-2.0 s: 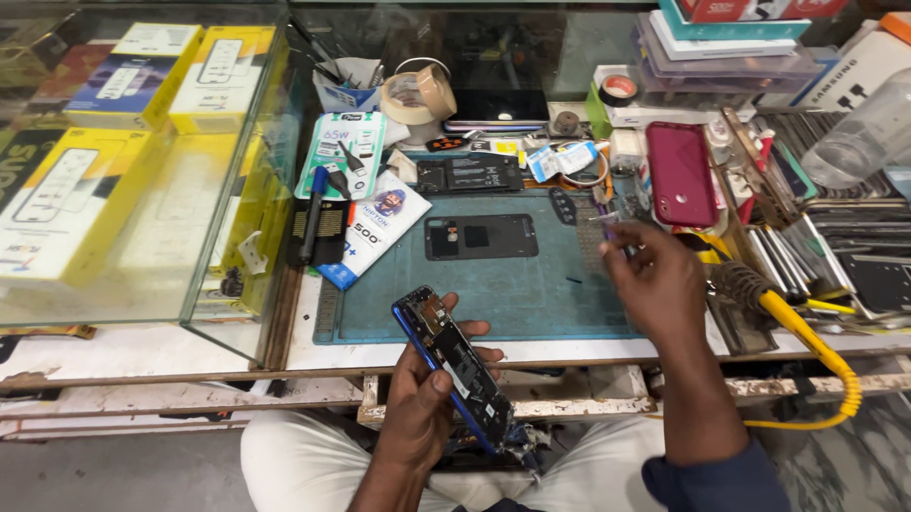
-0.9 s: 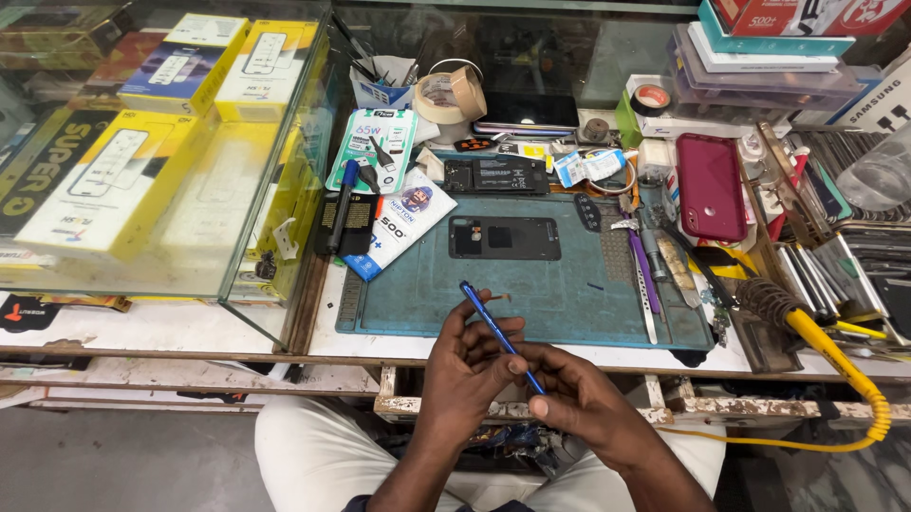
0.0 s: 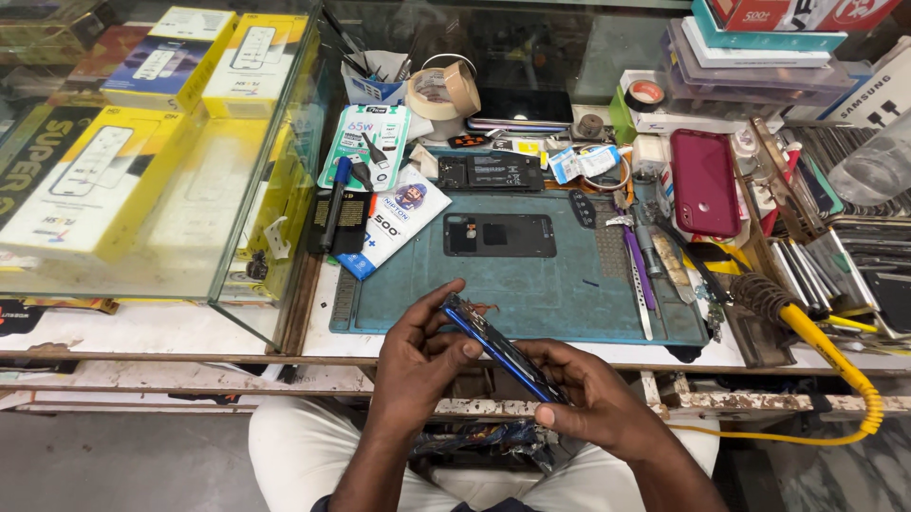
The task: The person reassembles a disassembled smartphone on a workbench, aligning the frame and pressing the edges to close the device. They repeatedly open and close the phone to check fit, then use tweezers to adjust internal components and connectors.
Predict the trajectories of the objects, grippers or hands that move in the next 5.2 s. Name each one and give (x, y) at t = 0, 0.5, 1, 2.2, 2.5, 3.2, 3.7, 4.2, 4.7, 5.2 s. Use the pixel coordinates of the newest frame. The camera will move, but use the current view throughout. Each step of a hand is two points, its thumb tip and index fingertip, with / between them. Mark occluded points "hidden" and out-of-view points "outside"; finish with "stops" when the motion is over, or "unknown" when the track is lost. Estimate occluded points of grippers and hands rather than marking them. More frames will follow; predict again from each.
opened blue smartphone: (503, 350) (534, 333) (518, 334) (530, 330) (531, 330) (538, 327) (545, 333) (536, 337) stops
left hand: (482, 344)/(458, 284) (485, 301)/(482, 271) (500, 306)/(486, 255) (522, 309)/(489, 249) (525, 312)/(485, 248) (540, 332)/(485, 247) (515, 295)/(507, 262) (519, 298)/(507, 263) (518, 300)/(505, 274) (529, 309)/(504, 263)
right hand: (543, 416)/(515, 353) (591, 370)/(527, 358) (556, 394)/(527, 344) (557, 390)/(529, 348) (559, 390)/(529, 348) (569, 387)/(534, 347) (590, 371)/(536, 351) (574, 387)/(535, 358) (567, 390)/(529, 368) (577, 382)/(533, 371)

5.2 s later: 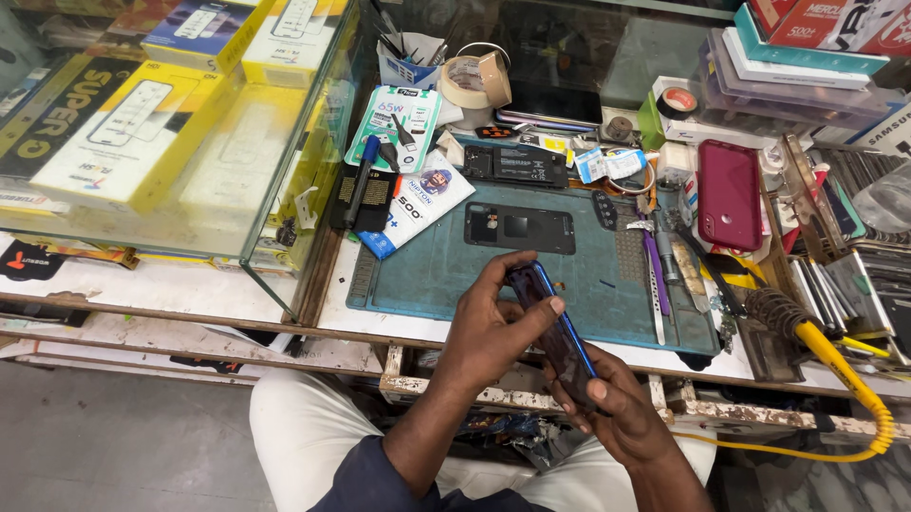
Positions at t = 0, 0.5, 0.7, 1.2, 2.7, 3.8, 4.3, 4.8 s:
opened blue smartphone: (557, 331) (556, 332) (557, 332) (555, 332) (550, 335) (557, 336) (551, 316) (523, 287)
left hand: (558, 304)/(532, 256) (555, 308)/(530, 258) (558, 308)/(532, 253) (556, 310)/(526, 253) (544, 297)/(531, 263) (545, 292)/(531, 259) (494, 280)/(514, 276) (480, 321)/(458, 261)
right hand: (598, 381)/(549, 367) (596, 381)/(549, 369) (598, 381)/(549, 369) (595, 381)/(549, 372) (587, 386)/(543, 360) (600, 382)/(546, 366) (569, 385)/(562, 310) (553, 340)/(539, 262)

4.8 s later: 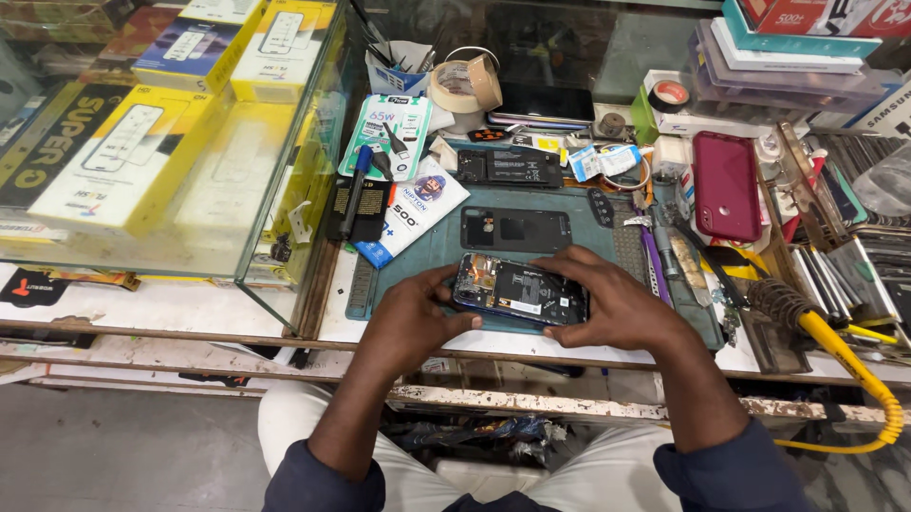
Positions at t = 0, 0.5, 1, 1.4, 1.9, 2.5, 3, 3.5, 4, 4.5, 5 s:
left hand: (477, 327)/(454, 267) (467, 313)/(452, 268) (469, 316)/(455, 271) (471, 313)/(458, 275) (480, 316)/(462, 259) (484, 316)/(465, 242) (485, 318)/(463, 244) (480, 318)/(464, 242) (460, 318)/(464, 246) (468, 302)/(461, 249) (485, 279)/(466, 241)
right hand: (552, 343)/(535, 265) (550, 332)/(532, 254) (552, 328)/(539, 252) (553, 327)/(544, 252) (586, 310)/(592, 245) (619, 277)/(615, 254) (616, 278)/(621, 272) (620, 266)/(620, 259) (565, 323)/(558, 255) (568, 324)/(556, 256) (574, 297)/(561, 261)

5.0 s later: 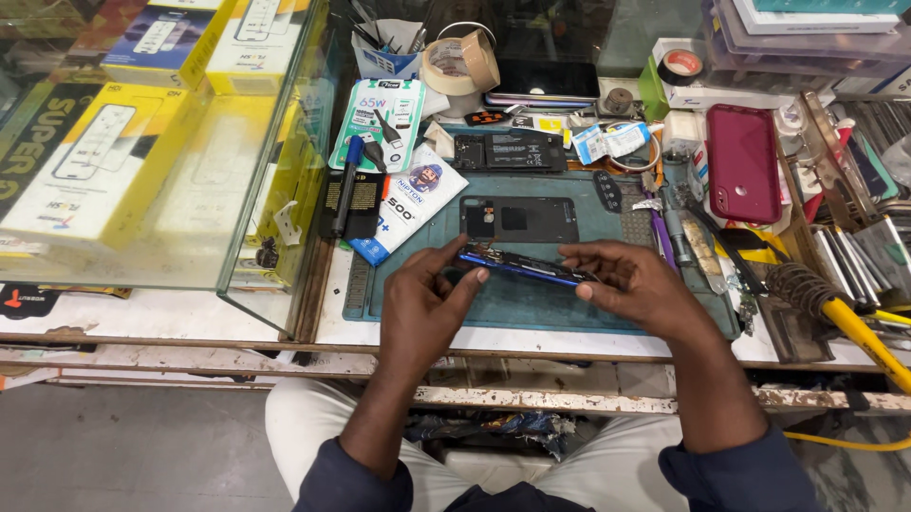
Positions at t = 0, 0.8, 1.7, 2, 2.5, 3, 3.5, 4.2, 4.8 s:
perforated metal tweezers: (660, 249) (660, 249) (660, 249) (660, 249) (660, 249) (660, 249) (660, 249) (673, 287) (681, 262)
left hand: (484, 278)/(462, 237) (504, 274)/(470, 221) (500, 275)/(465, 217) (490, 278)/(463, 222) (461, 275)/(456, 239) (470, 293)/(457, 262) (476, 304)/(463, 269) (470, 309)/(466, 282) (472, 314)/(465, 294)
right hand: (580, 293)/(565, 252) (579, 308)/(564, 267) (573, 316)/(558, 269) (574, 316)/(559, 270) (554, 336)/(567, 257) (567, 335)/(571, 256) (570, 328)/(568, 249) (661, 254)/(682, 229) (681, 225)/(686, 222)

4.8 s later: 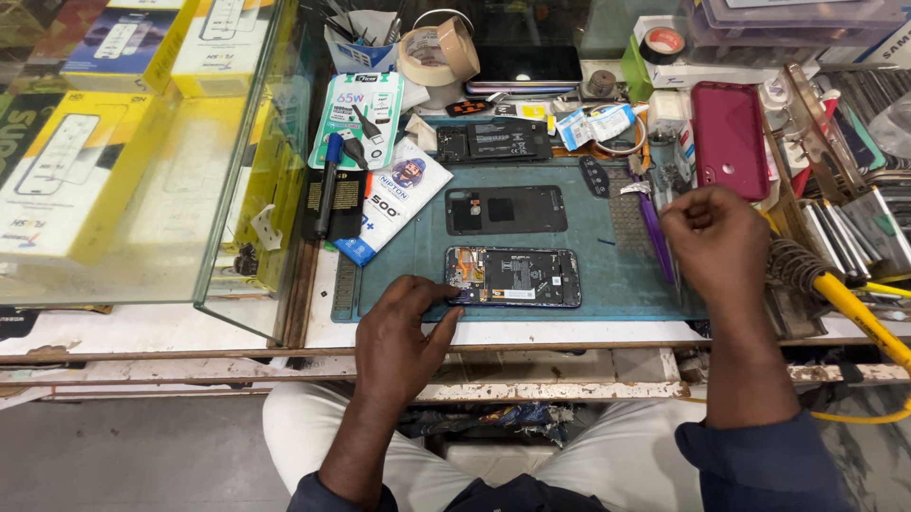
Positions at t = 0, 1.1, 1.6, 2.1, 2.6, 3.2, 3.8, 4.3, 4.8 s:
perforated metal tweezers: (669, 249) (629, 270) (673, 201) (648, 240) (633, 254) stops
small black-handled precision tool: hidden hidden hidden hidden hidden (577, 289) (518, 302) (513, 303) (509, 302)
left hand: (459, 313)/(451, 293) (467, 310)/(459, 294) (479, 312)/(473, 299) (485, 311)/(479, 297) (480, 310)/(476, 299) (477, 312)/(473, 301) stops
right hand: (669, 210)/(673, 207) (569, 291)/(562, 284) (648, 244)/(669, 257) (635, 261)/(645, 219) (641, 190)/(628, 177) (555, 292)/(554, 282) (534, 316)/(526, 300) (534, 322)/(523, 302) (542, 312)/(518, 303)

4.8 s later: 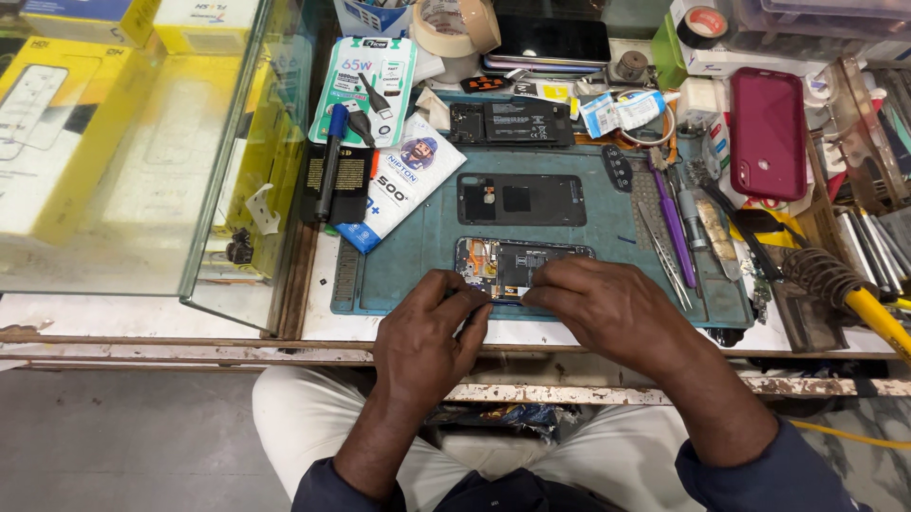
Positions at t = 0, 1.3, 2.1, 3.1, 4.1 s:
small black-handled precision tool: (522, 299) (532, 301) (538, 300) (571, 306) (617, 302)
left hand: (486, 310)/(480, 301) (492, 308)/(482, 304) (494, 307)/(481, 303) (493, 299)/(486, 294) (510, 209)/(502, 206)
right hand: (557, 310)/(532, 300) (543, 326)/(534, 315) (538, 319)/(533, 309) (562, 296)/(557, 286) (596, 284)/(596, 274)

